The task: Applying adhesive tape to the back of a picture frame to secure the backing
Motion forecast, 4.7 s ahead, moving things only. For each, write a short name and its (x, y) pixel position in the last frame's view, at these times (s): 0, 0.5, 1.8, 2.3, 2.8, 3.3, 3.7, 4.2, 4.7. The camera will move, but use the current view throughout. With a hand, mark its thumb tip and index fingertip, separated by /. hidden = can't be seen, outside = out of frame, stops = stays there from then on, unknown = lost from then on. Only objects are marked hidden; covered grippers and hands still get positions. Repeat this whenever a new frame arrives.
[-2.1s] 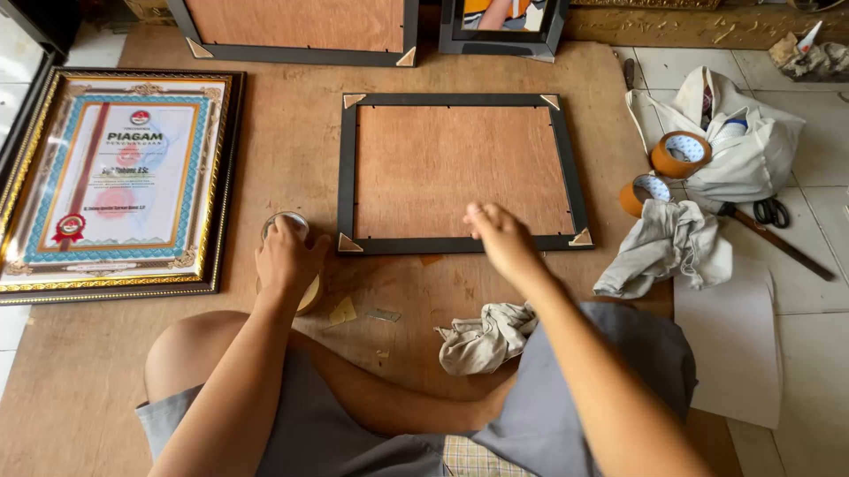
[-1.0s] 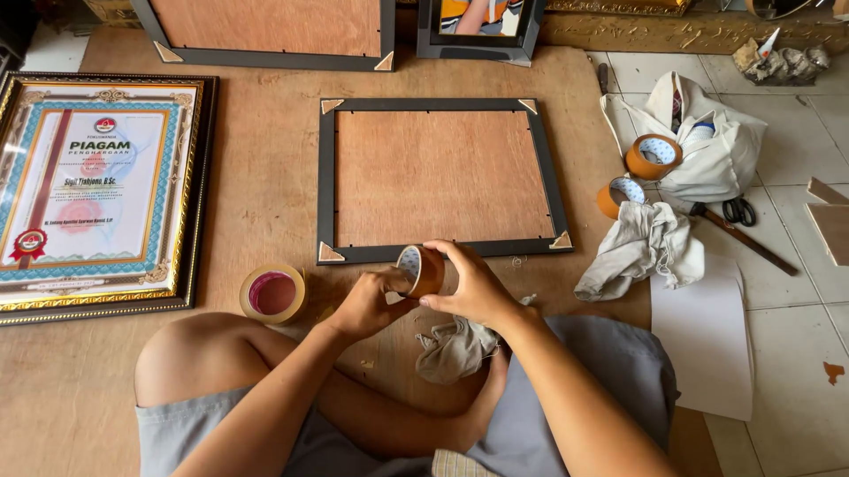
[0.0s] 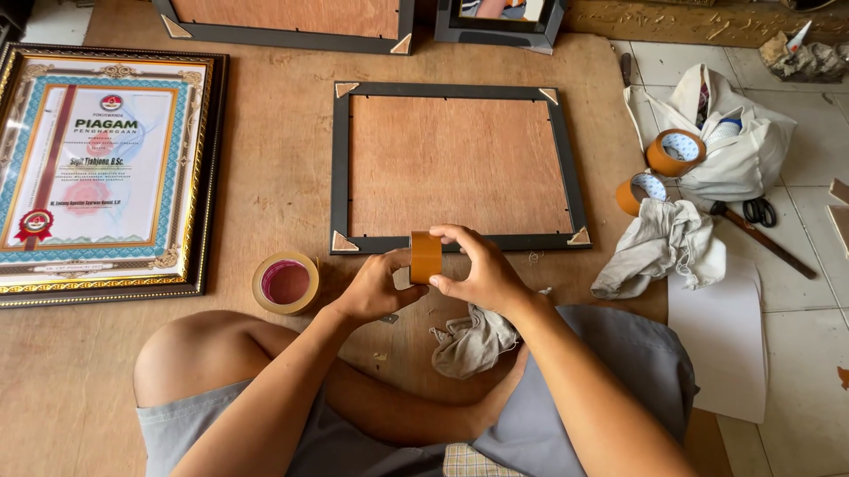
brown packing tape roll: (424, 257) (432, 254) (412, 242) (409, 239) (408, 238) (413, 242) (411, 237) (408, 237) (416, 243)
left hand: (423, 289)/(423, 280) (428, 280)/(427, 290) (415, 271)/(414, 270) (409, 268)/(410, 272) (407, 267)/(406, 272) (411, 270)/(407, 278) (409, 265)/(405, 273) (406, 261)/(400, 272) (414, 271)/(406, 276)
right hand: (435, 282)/(432, 232) (435, 277)/(447, 216) (427, 264)/(439, 248) (428, 263)/(441, 249) (429, 266)/(440, 251) (432, 268)/(450, 238) (427, 259)/(439, 214) (436, 243)/(440, 208) (447, 238)/(443, 224)

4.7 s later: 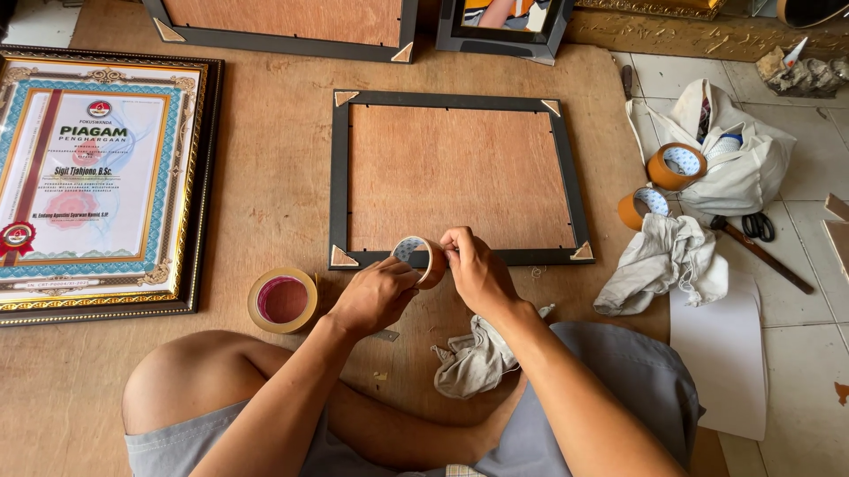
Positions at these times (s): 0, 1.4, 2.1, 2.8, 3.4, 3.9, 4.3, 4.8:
brown packing tape roll: (418, 261) (386, 253) (372, 232) (397, 239) (391, 236) stops
left hand: (416, 289)/(407, 295) (369, 263)/(389, 246) (386, 254)/(378, 216) (417, 259)/(413, 224) (407, 238)/(409, 222) stops
right hand: (450, 256)/(446, 242) (468, 230)/(461, 234) (602, 212)/(603, 221) (600, 237)/(603, 243) (582, 234)/(585, 239) (577, 235)/(582, 239) (575, 235)/(592, 233) (577, 230)/(588, 236)

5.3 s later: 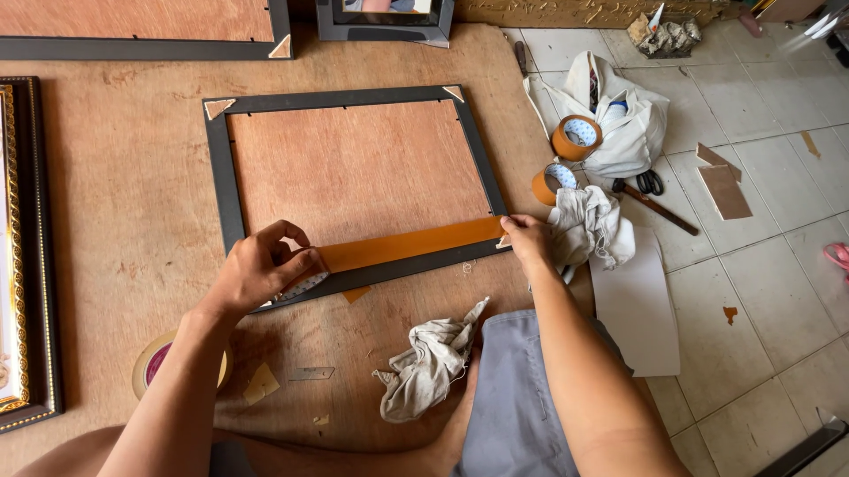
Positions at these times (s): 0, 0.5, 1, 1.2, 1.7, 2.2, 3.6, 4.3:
brown packing tape roll: (300, 268) (301, 263) (335, 230) (328, 226) (327, 238) (324, 253) stops
left hand: (311, 260)/(307, 251) (310, 270)/(303, 245) (296, 214)/(301, 219) (289, 215)/(294, 219) (292, 212)/(293, 215) (302, 221)/(297, 216) (342, 281)/(328, 239) (340, 271)/(326, 232)
right hand: (494, 217)/(502, 216) (501, 225)/(508, 214) (509, 220)/(506, 237) (510, 223)/(499, 239) (500, 223)/(500, 231) (509, 213)/(519, 225) (505, 218)/(517, 209) (501, 222)/(505, 221)

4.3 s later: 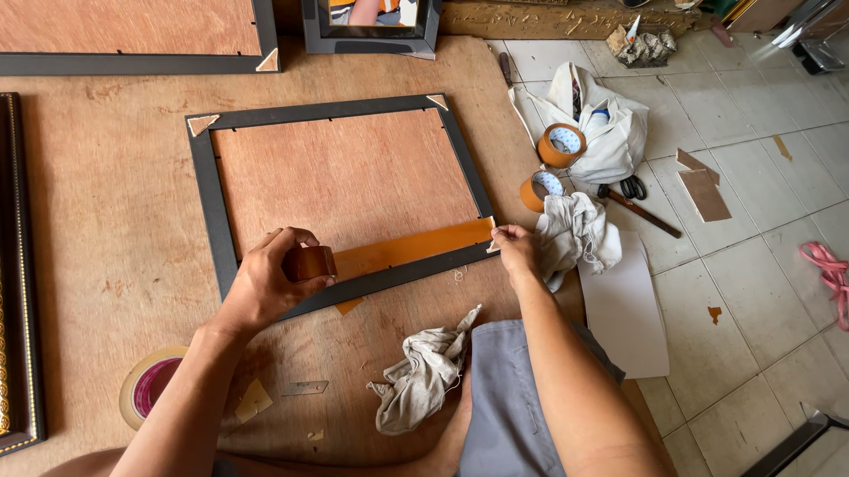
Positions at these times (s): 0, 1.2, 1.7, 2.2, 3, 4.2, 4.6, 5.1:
small off-white rag: (421, 375) (421, 375) (421, 375) (421, 375) (421, 375) (421, 375) (437, 304) (442, 287)
right hand: (489, 229)/(493, 228) (481, 232)/(489, 236) (495, 209)/(495, 211) (490, 226)/(496, 229) (489, 232)/(505, 223) (420, 313)/(435, 302) (468, 260)/(463, 255) (460, 254)/(479, 241)

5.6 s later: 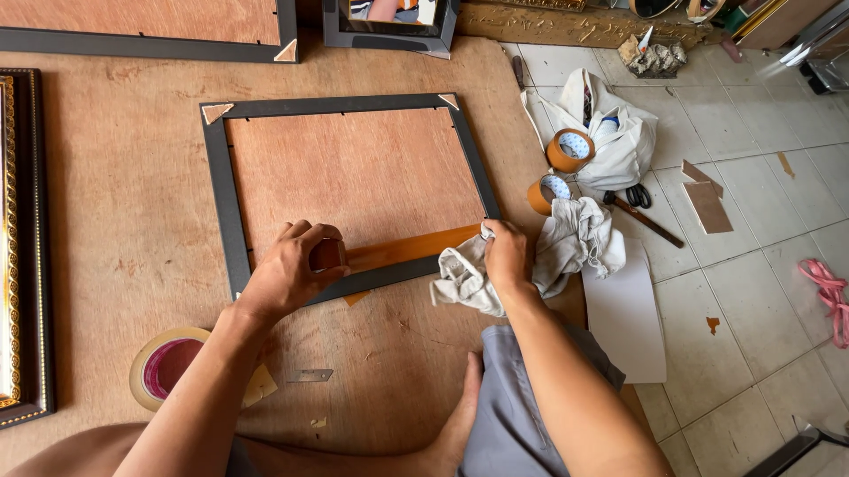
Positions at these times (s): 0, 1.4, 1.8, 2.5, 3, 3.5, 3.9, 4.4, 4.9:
small off-white rag: (466, 276) (461, 281) (432, 286) (439, 278) (470, 278) (487, 272) (467, 270) (456, 268) (443, 266)
right hand: (489, 237)/(484, 220) (481, 244)/(467, 235) (381, 273)/(365, 263) (369, 248)/(364, 244) (439, 234)/(438, 231) (458, 232)/(457, 229) (460, 258)/(447, 238) (408, 240)/(406, 234) (393, 275)/(371, 257)

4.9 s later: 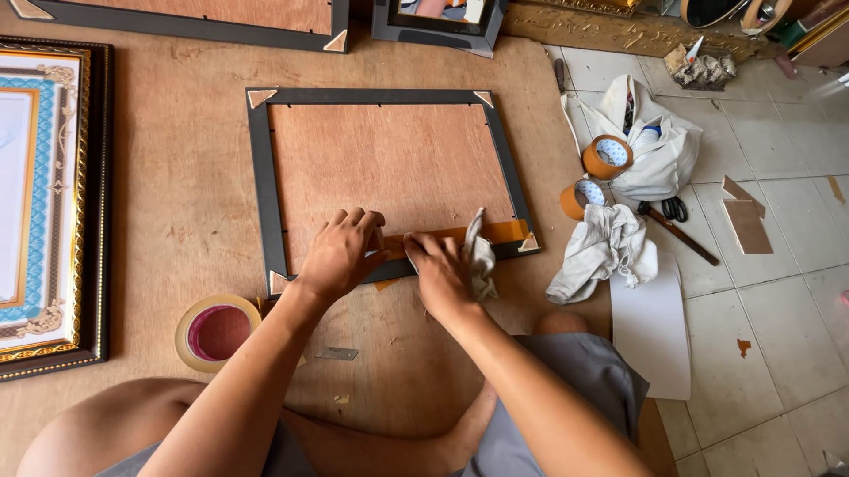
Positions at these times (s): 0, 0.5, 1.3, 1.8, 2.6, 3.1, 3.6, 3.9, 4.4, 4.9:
brown packing tape roll: (371, 241) (289, 249) (224, 275) (234, 266) (236, 263) (237, 261) (239, 266) (241, 269) (235, 265) (232, 267)
small off-white rag: (475, 261) (479, 261) (476, 254) (475, 252) (460, 254) (380, 250) (383, 249) (381, 251) (380, 250) (369, 255)
left hand: (387, 256)/(381, 226) (292, 249)/(296, 212) (263, 264)/(252, 227) (267, 254)/(263, 227) (275, 242)/(261, 237) (258, 247)/(253, 233) (281, 244)/(268, 219) (278, 262)/(280, 215) (277, 254)/(262, 207) (264, 261)/(258, 216)
right hand: (424, 266)/(404, 247) (433, 268)/(409, 247) (432, 264)/(407, 239) (433, 268)/(411, 239) (412, 276)/(380, 253) (330, 274)/(287, 270) (326, 268)/(297, 273) (321, 269)/(294, 272) (316, 261)/(296, 268) (322, 261)/(283, 265)

